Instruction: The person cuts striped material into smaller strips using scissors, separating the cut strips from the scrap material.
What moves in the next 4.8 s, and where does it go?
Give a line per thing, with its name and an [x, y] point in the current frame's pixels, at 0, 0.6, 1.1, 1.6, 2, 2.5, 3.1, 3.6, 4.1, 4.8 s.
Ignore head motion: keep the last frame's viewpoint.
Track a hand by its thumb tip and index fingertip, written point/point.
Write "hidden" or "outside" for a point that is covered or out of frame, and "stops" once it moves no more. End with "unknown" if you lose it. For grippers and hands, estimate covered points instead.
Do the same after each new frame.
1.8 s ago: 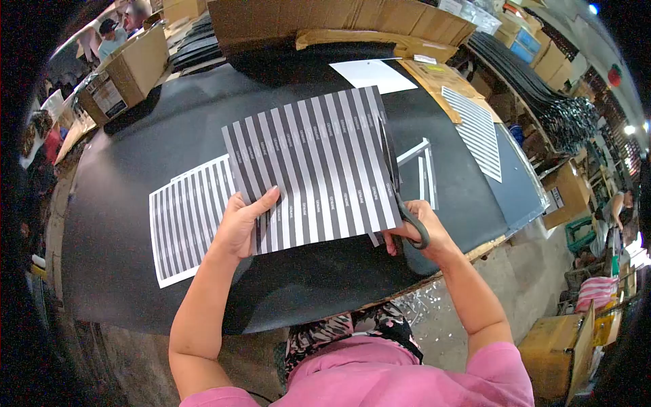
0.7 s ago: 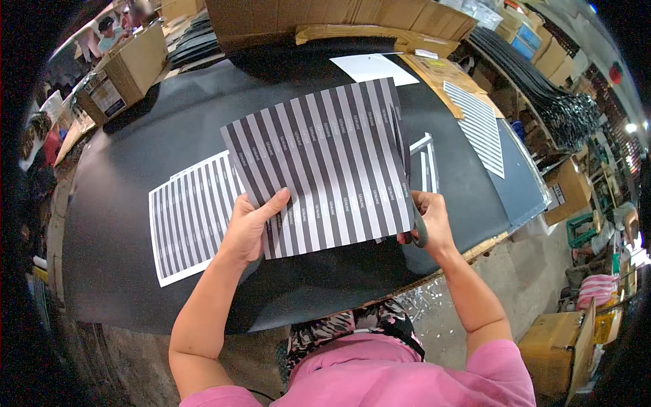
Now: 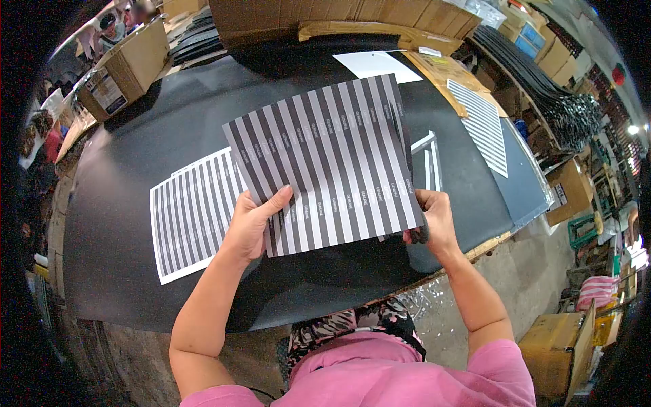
black and grey striped sheet: [324, 165] [324, 165] [332, 175] [329, 173] [328, 172] [272, 129] [278, 134] stops
large dark scissors: [413, 187] [412, 187] [412, 168] [409, 161] [407, 163] [399, 201] [388, 209] stops
left hand: [287, 188]/[290, 187] [286, 188]/[290, 186] [295, 195]/[297, 193] [292, 191]/[295, 191] [291, 192]/[294, 192] [241, 162]/[244, 160] [248, 166]/[251, 159] [250, 167]/[254, 162] stops
right hand: [396, 206]/[401, 214] [395, 205]/[399, 213] [396, 192]/[395, 194] [392, 181]/[393, 186] [392, 185]/[392, 187] [384, 231]/[391, 237] [375, 241]/[386, 244] [374, 240]/[386, 243] [375, 240]/[385, 243] [374, 233]/[391, 245]

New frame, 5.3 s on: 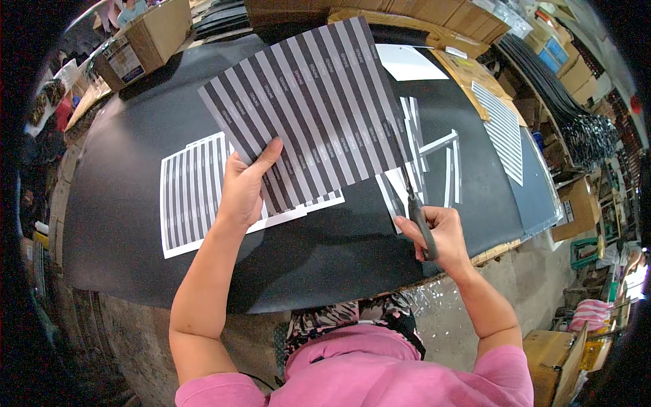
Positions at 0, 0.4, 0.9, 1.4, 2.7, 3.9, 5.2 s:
black and grey striped sheet: [311, 113] [321, 125] [326, 128] [326, 129] [340, 143] [350, 154] [333, 142]
large dark scissors: [413, 198] [413, 192] [415, 187] [415, 186] [424, 182] [428, 159] [420, 155]
left hand: [276, 142]/[281, 137] [286, 150]/[290, 142] [292, 153]/[295, 151] [292, 151]/[297, 150] [307, 161]/[311, 163] [313, 170]/[318, 171] [300, 159]/[303, 160]
right hand: [398, 220]/[413, 238] [396, 220]/[409, 231] [399, 209]/[406, 220] [398, 206]/[407, 221] [406, 201]/[409, 206] [404, 183]/[405, 184] [408, 174]/[405, 186]

